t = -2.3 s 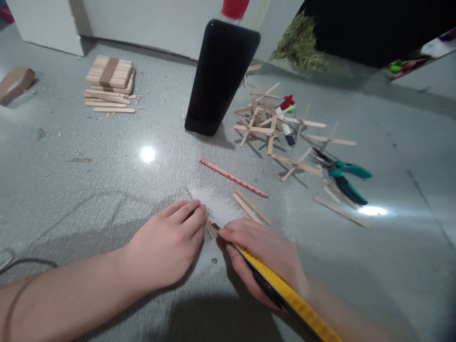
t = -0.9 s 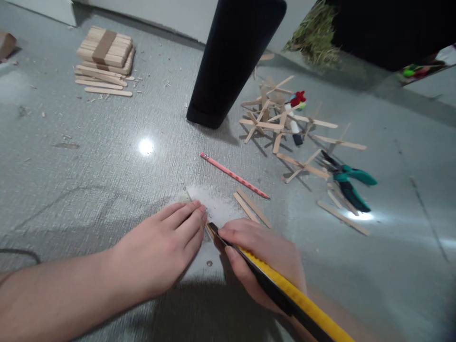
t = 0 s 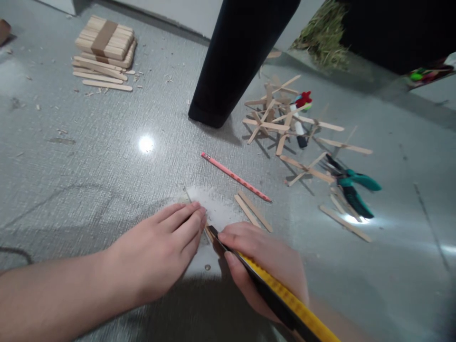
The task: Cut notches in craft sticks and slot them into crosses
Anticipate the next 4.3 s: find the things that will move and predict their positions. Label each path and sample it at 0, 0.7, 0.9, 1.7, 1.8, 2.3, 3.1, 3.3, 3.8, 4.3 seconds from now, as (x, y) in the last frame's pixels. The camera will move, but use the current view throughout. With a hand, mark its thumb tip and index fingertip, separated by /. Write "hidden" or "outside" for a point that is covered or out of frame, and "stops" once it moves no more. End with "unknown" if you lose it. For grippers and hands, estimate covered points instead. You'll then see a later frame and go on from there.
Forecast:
yellow and black utility knife: (276, 295) (271, 299) (266, 303) (257, 292) (257, 291) (262, 291) (271, 288) (268, 288) (262, 294) (275, 293)
left hand: (192, 246)/(205, 225) (191, 248)/(206, 224) (200, 257)/(205, 223) (207, 257)/(205, 221) (206, 256)/(205, 222) (195, 254)/(205, 226) (193, 249)/(206, 227) (192, 253)/(204, 230) (192, 252)/(205, 228) (192, 257)/(204, 230)
right hand: (234, 251)/(217, 247) (230, 252)/(215, 251) (229, 251)/(213, 252) (233, 256)/(217, 252) (233, 257)/(217, 252) (234, 254)/(219, 253) (236, 254)/(223, 252) (235, 253)/(221, 251) (235, 256)/(218, 255) (241, 261)/(227, 260)

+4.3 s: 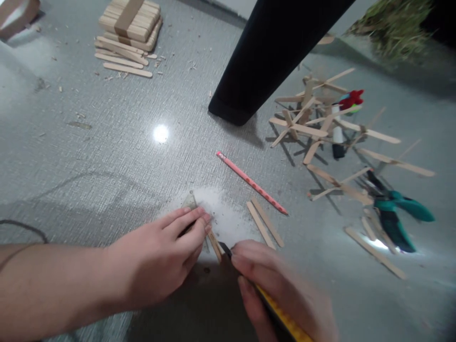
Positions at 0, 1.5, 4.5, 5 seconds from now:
yellow and black utility knife: (276, 314) (265, 300) (261, 334) (242, 328)
clear plastic triangle ruler: (191, 201) (191, 202) (171, 261) (171, 261)
left hand: (192, 255)/(208, 231) (198, 264)/(202, 240) unknown
right hand: (243, 270)/(228, 268) (240, 266)/(225, 261) (226, 267)/(211, 267) (224, 274)/(208, 262)

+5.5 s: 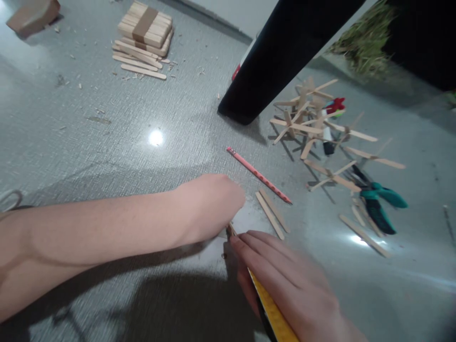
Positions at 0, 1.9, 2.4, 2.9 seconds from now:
yellow and black utility knife: (268, 306) (286, 302) hidden hidden
right hand: (249, 263)/(230, 246) (254, 261)/(245, 253) unknown

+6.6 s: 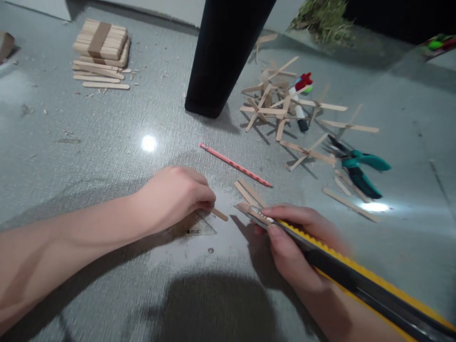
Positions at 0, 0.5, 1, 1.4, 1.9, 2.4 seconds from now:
yellow and black utility knife: (342, 270) (338, 268) (327, 271) (292, 272) (276, 270) (267, 274)
right hand: (267, 223)/(260, 217) (261, 225)/(255, 218) (254, 227)/(250, 223) (240, 230)/(230, 231) (234, 228)/(223, 228) (232, 234)/(220, 230)

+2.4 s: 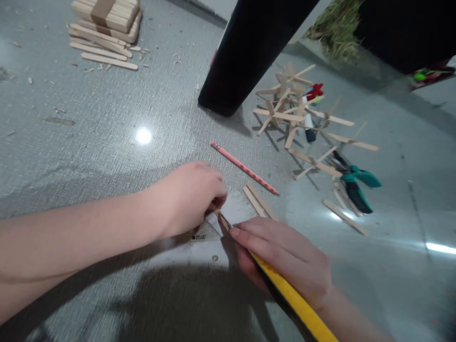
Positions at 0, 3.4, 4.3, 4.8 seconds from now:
yellow and black utility knife: (285, 292) (268, 295) (290, 288) (279, 286)
right hand: (242, 242)/(231, 238) (246, 256)/(220, 240) (260, 252)/(242, 234) (242, 245)/(227, 235)

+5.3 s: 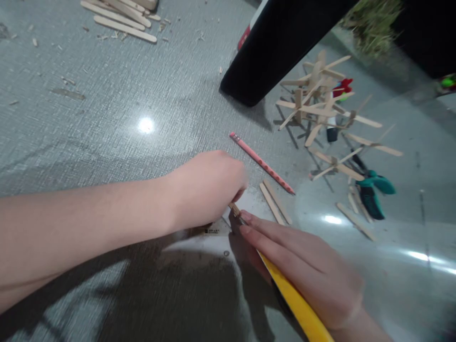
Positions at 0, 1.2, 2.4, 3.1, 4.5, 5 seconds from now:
yellow and black utility knife: (288, 293) hidden (375, 293) (377, 293) (354, 276) (317, 269)
wooden craft stick: (234, 209) (234, 206) (237, 221) (239, 222) (228, 221) (227, 222)
clear plastic triangle ruler: (216, 227) (216, 227) (216, 227) (216, 227) (204, 248) (205, 247)
left hand: (218, 193)/(224, 207) (214, 193)/(224, 206) (229, 204)/(229, 213) (232, 204)/(230, 214) (221, 230)/(257, 213) (220, 232)/(259, 213)

